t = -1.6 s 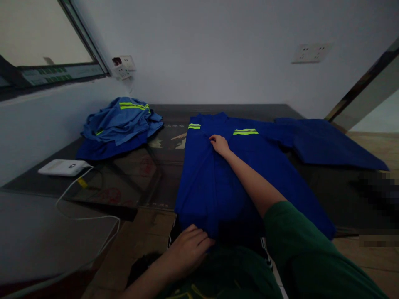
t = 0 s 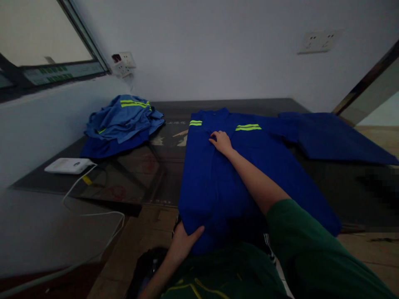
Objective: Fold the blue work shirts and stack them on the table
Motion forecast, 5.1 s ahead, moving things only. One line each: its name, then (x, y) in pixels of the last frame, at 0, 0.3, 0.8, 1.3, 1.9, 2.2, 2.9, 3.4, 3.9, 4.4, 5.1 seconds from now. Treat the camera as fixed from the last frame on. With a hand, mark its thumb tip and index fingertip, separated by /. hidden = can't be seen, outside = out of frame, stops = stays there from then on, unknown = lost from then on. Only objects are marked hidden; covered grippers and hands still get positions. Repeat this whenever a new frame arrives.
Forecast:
dark blue work shirt with neon stripes: (236, 176) (236, 177) (232, 172) (233, 172) (232, 174) (232, 173) (232, 175) (235, 177) (232, 176) (239, 176) (249, 181)
left hand: (200, 226)/(196, 215) (194, 248)/(193, 233) (216, 220)/(224, 226) (231, 229)/(219, 233) (224, 250)/(216, 242) (226, 254)/(228, 245) (212, 229)/(235, 216) (218, 148)/(224, 146) (218, 146)/(218, 138) (218, 145)/(218, 138) (286, 147)/(286, 143)
right hand: (210, 139)/(211, 137) (211, 140)/(210, 137) (211, 141)/(210, 137) (211, 140)/(209, 137) (212, 140)/(208, 136) (212, 139)/(209, 136) (213, 138)/(211, 137) (214, 144)/(211, 140) (222, 150)/(218, 142) (329, 203)/(324, 190) (326, 227)/(316, 214)

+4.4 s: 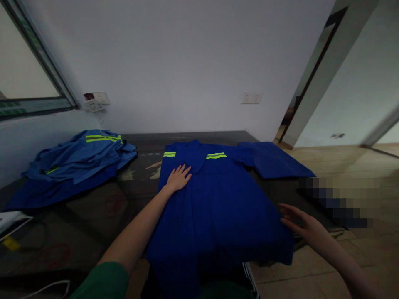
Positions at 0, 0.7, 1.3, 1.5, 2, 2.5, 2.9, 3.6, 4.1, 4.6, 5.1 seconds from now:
dark blue work shirt with neon stripes: (212, 203) (221, 207) (216, 201) (204, 205) (194, 206) (193, 206) (192, 204) (192, 199) (191, 193) (190, 190) (191, 188)
left hand: (191, 174)/(190, 167) (245, 171)/(245, 167) (222, 145)/(220, 138) (198, 149)/(195, 142) (184, 164)/(184, 157) (184, 168)/(184, 159) (185, 168)/(187, 160) (181, 164)/(186, 163) (181, 168)/(187, 165) (184, 171)/(190, 171) (185, 165)/(188, 167)
right hand: (279, 217)/(276, 205) (283, 241)/(275, 229) (286, 254)/(273, 234) (264, 269)/(246, 251) (234, 269)/(221, 264) outside/(188, 291) (219, 273)/(205, 267) (195, 168)/(190, 163) (194, 167)/(191, 169) (191, 165)/(187, 165) (191, 168)/(188, 167)

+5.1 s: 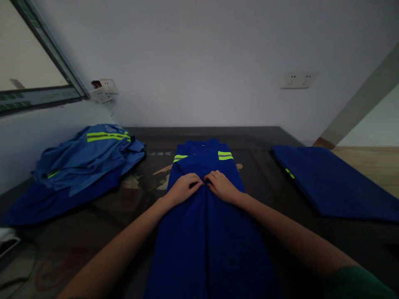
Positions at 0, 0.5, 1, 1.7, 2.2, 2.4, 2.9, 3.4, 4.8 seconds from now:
dark blue work shirt with neon stripes: (207, 218) (207, 207) (209, 206) (208, 209) (206, 213) (206, 215) (206, 217) (207, 209) (207, 240)
left hand: (201, 183)/(204, 185) (186, 162)/(181, 156) (189, 164)/(182, 149) (185, 169)/(189, 164) (197, 198)/(207, 173) (200, 201)/(207, 173) (202, 199)/(207, 173) (210, 179)/(210, 181) (218, 213)/(220, 196)
right hand: (208, 184)/(204, 182) (223, 144)/(219, 144) (218, 148)/(218, 147) (226, 143)/(224, 143) (211, 184)/(209, 182) (210, 184)/(209, 182) (207, 183)/(206, 179) (227, 151)/(222, 150) outside

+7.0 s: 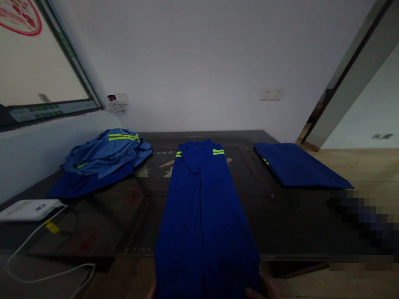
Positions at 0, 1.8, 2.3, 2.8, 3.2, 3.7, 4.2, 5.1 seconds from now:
dark blue work shirt with neon stripes: hidden (205, 222) (208, 213) (209, 207) (207, 200) (206, 198) (204, 197) (204, 194)

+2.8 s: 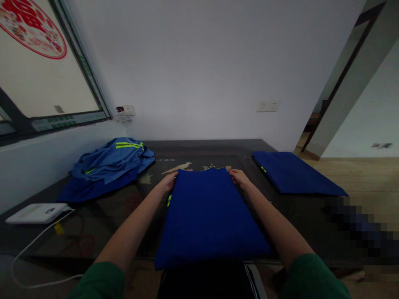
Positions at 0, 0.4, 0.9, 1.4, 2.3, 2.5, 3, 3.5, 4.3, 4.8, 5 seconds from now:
dark blue work shirt with neon stripes: (209, 212) (207, 205) (205, 203) (204, 201) (204, 199) (204, 197) (203, 197) (204, 196) (204, 200) stops
left hand: (184, 171)/(187, 172) (181, 169)/(181, 168) (179, 171)/(176, 172) (178, 171)/(176, 173) (177, 169)/(173, 161) (188, 171)/(189, 165) (177, 171)/(170, 166) (197, 196)/(198, 185) (189, 228)/(195, 210) (157, 241)/(159, 223) (162, 243)/(165, 227)
right hand: (226, 170)/(226, 172) (226, 167)/(224, 163) (223, 168)/(224, 164) (221, 170)/(224, 172) (223, 167)/(222, 159) (209, 171)/(208, 164) (222, 171)/(225, 165) (211, 199)/(209, 188) (225, 229)/(220, 209) (258, 236)/(255, 224) (251, 238)/(249, 223)

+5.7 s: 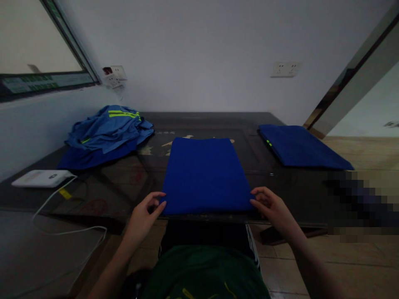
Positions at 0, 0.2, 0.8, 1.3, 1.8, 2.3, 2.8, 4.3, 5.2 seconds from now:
dark blue work shirt with neon stripes: (205, 174) (205, 176) (205, 175) (205, 177) (205, 179) (204, 179) (221, 172) (310, 141) (305, 145)
left hand: (166, 201)/(165, 196) (162, 206)/(164, 200) (204, 195)/(207, 181) (182, 203)/(185, 186) (177, 146)/(175, 147) (177, 148)/(174, 138) (192, 148)/(192, 141) (274, 127)/(276, 117) (290, 141)/(294, 134)
right hand: (250, 200)/(252, 195) (253, 203)/(256, 199) (205, 200)/(207, 182) (239, 202)/(239, 187) (256, 202)/(255, 186) (245, 196)/(239, 181) (273, 178)/(259, 163) (361, 148)/(355, 141) (331, 150)/(330, 145)

